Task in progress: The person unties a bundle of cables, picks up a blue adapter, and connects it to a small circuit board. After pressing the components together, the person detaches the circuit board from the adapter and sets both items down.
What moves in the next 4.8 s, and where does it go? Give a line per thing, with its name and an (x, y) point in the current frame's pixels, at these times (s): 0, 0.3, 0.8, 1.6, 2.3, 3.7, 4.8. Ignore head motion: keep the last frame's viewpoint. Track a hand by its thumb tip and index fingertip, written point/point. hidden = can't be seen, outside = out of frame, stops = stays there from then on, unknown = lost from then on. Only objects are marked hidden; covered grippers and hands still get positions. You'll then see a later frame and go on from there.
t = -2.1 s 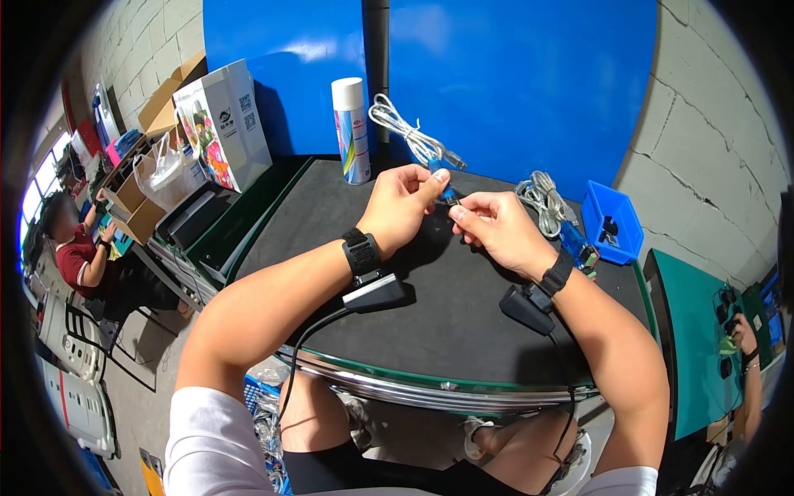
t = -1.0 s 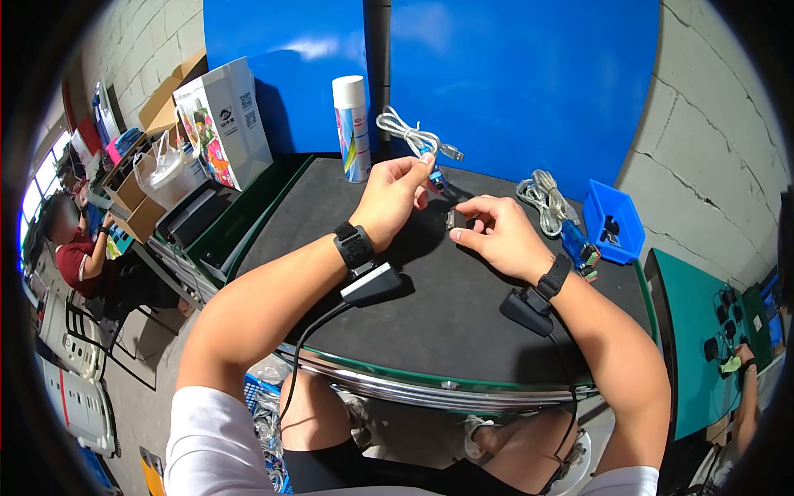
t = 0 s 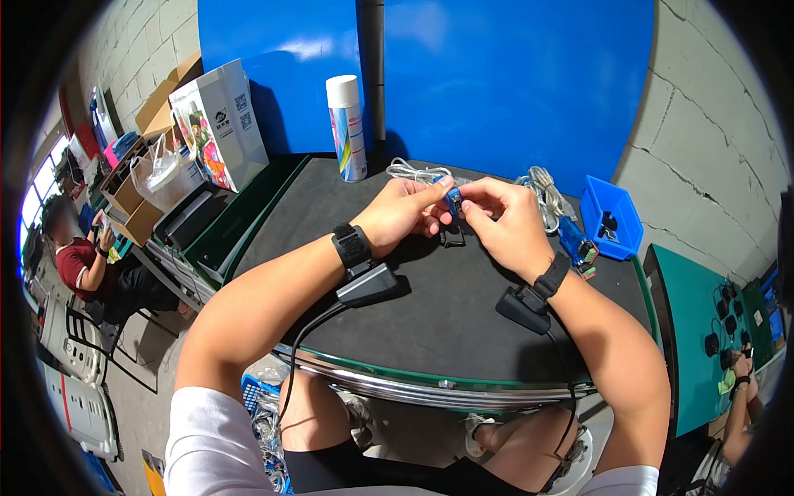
blue adapter with bundled silver cable: (452, 195) (447, 186) (444, 179) (444, 172) (442, 167) (468, 195) (445, 176)
left hand: (450, 177)/(451, 210) (449, 178)/(453, 210) (452, 181)/(454, 206) (453, 180)/(455, 200) (455, 174)/(453, 195) (456, 213)/(453, 197) (451, 179)/(448, 196)
right hand: (466, 202)/(458, 194) (469, 201)/(459, 190) (469, 203)/(462, 193) (468, 204)/(460, 189) (472, 197)/(461, 184) (469, 194)/(477, 186) (464, 203)/(468, 175)

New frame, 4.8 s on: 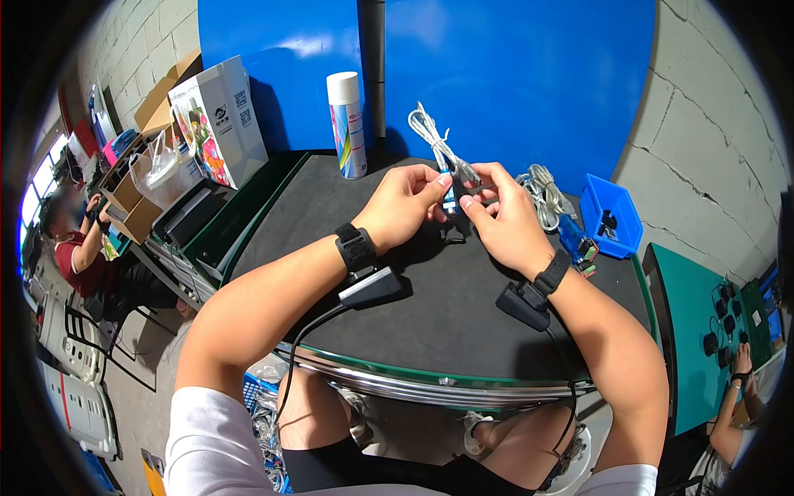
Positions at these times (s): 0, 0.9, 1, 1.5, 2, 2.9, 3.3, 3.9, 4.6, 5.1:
blue adapter with bundled silver cable: (445, 174) (454, 197) (455, 196) (459, 197) (454, 195) (454, 196) (455, 196) (452, 196) (452, 197) (459, 187)
left hand: (452, 176)/(449, 194) (445, 180)/(445, 202) (441, 182)/(442, 190) (457, 199)/(468, 186) (450, 199)/(463, 184) (447, 194)/(461, 186) (448, 194)/(461, 184) (442, 194)/(461, 183) (438, 191)/(455, 193) (452, 182)/(470, 178)
right hand: (464, 200)/(469, 173) (462, 216)/(458, 188) (464, 213)/(462, 188) (470, 210)/(462, 190) (467, 212)/(457, 182) (463, 211)/(454, 183) (464, 209)/(456, 185) (462, 210)/(450, 184) (464, 213)/(448, 178) (468, 204)/(461, 179)

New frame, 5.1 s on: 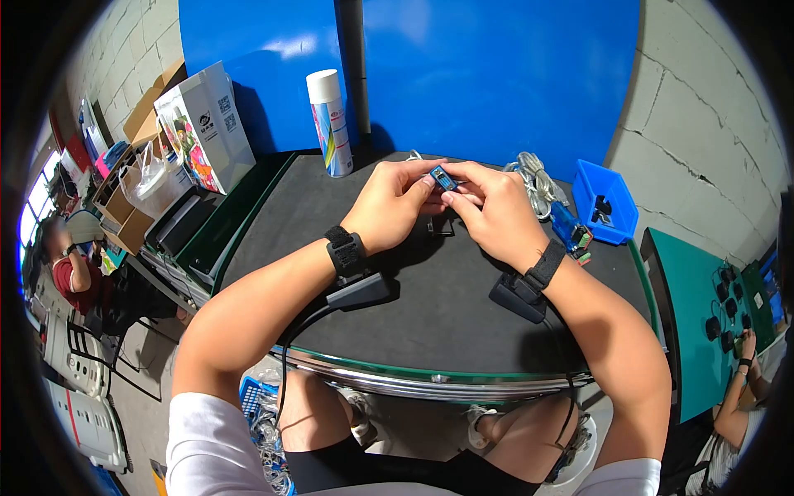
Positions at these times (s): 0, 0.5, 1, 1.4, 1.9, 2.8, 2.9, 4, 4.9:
blue adapter with bundled silver cable: (443, 179) (443, 177) (447, 173) (439, 175) (427, 173) (430, 175) (430, 175) (430, 168) (430, 165)
left hand: (435, 174)/(455, 169) (435, 175)/(451, 162) (439, 175)/(445, 165) (428, 159)/(443, 185) (427, 166)/(431, 181) (433, 171)/(434, 186) (433, 170)/(434, 185) (437, 172)/(430, 181) (437, 173)/(439, 176)
right hand: (453, 195)/(444, 170) (454, 191)/(446, 166) (458, 186)/(454, 171) (452, 189)/(450, 173) (448, 194)/(443, 185) (454, 197)/(449, 189) (455, 197)/(451, 191) (454, 195)/(454, 186) (454, 196)/(460, 188)

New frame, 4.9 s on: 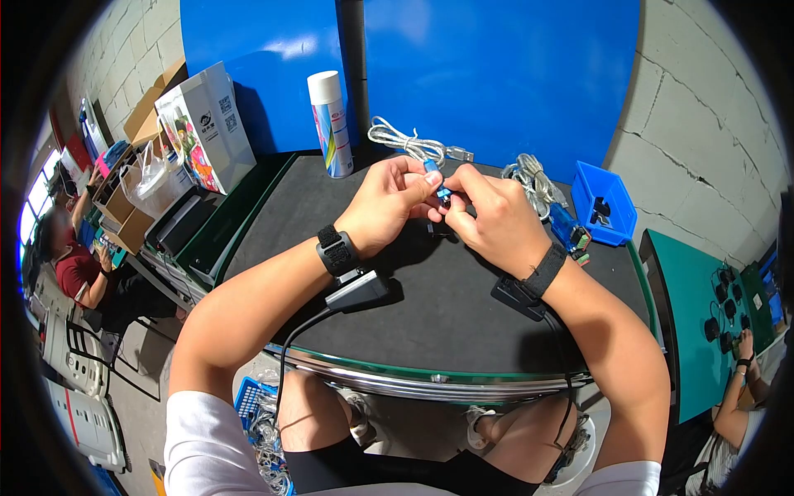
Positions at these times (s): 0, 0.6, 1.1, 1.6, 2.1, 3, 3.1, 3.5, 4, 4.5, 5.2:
blue adapter with bundled silver cable: (431, 166) (417, 167) (412, 164) (409, 160) (408, 157) (413, 164) (413, 164) (417, 161) (441, 178) (438, 179) (436, 181)
small circuit board with green terminal: (439, 229) (439, 226) (437, 214) (434, 212) (439, 199) (441, 201) (441, 201) (439, 200) (440, 219) (439, 223) (438, 228)
left hand: (437, 174)/(439, 177) (425, 174)/(425, 179) (420, 167)/(421, 176) (417, 164)/(420, 174) (419, 165)/(417, 169) (428, 174)/(416, 171) (428, 175)/(416, 172) (430, 175)/(420, 167) (445, 206)/(440, 189) (444, 212)/(435, 194) (441, 216)/(430, 197)
right hand: (454, 197)/(460, 190) (446, 229)/(448, 211) (448, 217)/(449, 208) (447, 215)/(449, 204) (446, 204)/(454, 197) (447, 205)/(459, 203) (447, 205)/(459, 204) (445, 203)/(456, 202) (443, 226)/(459, 215) (447, 190)/(443, 176) (438, 200)/(434, 186)

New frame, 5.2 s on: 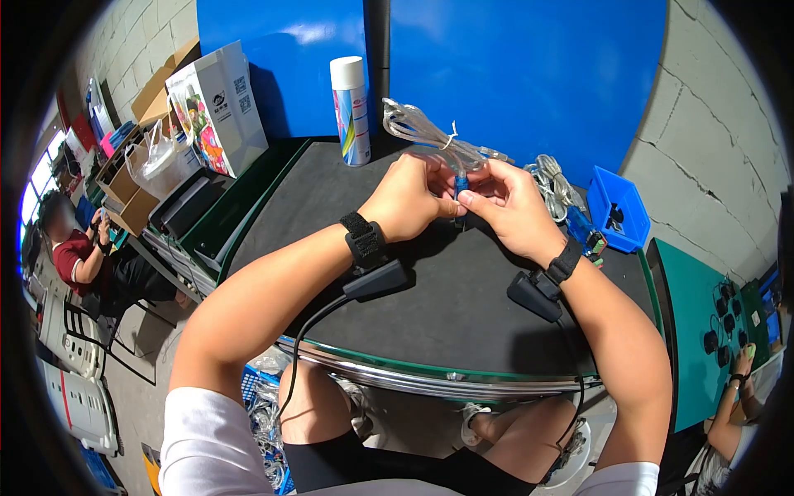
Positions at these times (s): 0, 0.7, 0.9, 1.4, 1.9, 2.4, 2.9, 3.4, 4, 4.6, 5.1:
blue adapter with bundled silver cable: (460, 176) (477, 174) (485, 173) (461, 156) (458, 155) (453, 153) (457, 152) (457, 152) (458, 156) (453, 177) (457, 191)
small circuit board with green terminal: (460, 223) (467, 220) (470, 217) (463, 204) (462, 200) (464, 195) (463, 197) (462, 199) (462, 203) (474, 201) (479, 206)
left hand: (464, 211)/(453, 192) (467, 205)/(456, 200) (468, 201)/(458, 199) (455, 179)/(447, 186) (454, 177)/(444, 184) (452, 174)/(446, 180) (456, 173)/(447, 176) (456, 171)/(446, 175) (458, 174)/(448, 181) (440, 162)/(437, 170) (445, 179)/(445, 176)
right hand: (462, 195)/(458, 180) (467, 191)/(471, 178) (471, 186)/(472, 179) (474, 192)/(471, 192) (466, 208)/(471, 201) (473, 201)/(473, 196) (473, 201)/(473, 197) (471, 205)/(471, 200) (461, 198)/(469, 212) (473, 184)/(474, 206) (480, 191)/(480, 200)

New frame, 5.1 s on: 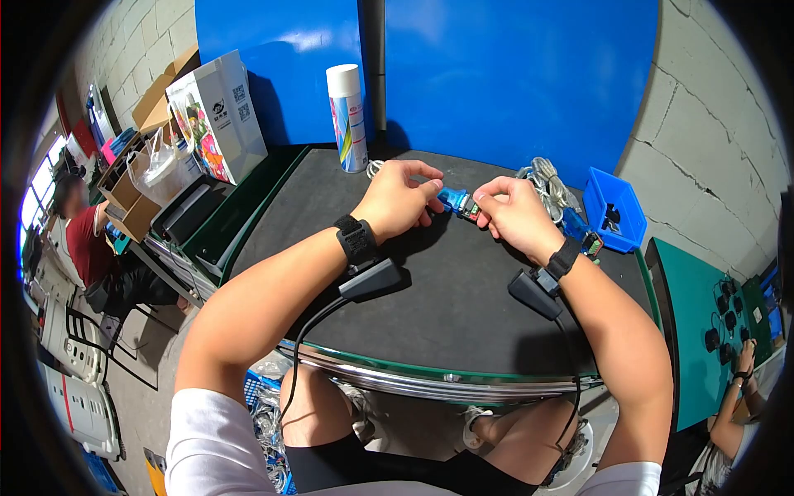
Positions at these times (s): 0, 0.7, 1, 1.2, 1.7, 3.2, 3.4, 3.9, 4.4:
blue adapter with bundled silver cable: (445, 195) (376, 174) stops
small circuit board with green terminal: (473, 210) (442, 173) stops
blue adapter with bundled cable and attached circuit board: (547, 188) (547, 188) (547, 188) (547, 188) (564, 196) (485, 173) (482, 173) (480, 189) (477, 185)
left hand: (440, 184)/(440, 180) (442, 186)/(435, 186) (441, 185)/(433, 186) (444, 185)/(439, 183) (441, 183)/(438, 183) (468, 208)/(468, 203) (466, 203)/(462, 203) (467, 207)/(465, 196) (466, 194)/(466, 179)
right hand: (474, 195)/(475, 204) (472, 203)/(472, 203) (470, 206)/(470, 207) (472, 202)/(474, 203) (500, 184)/(510, 185) (512, 159)/(494, 128) (509, 166)/(489, 136) (498, 189)/(478, 169) (488, 191)/(478, 164)

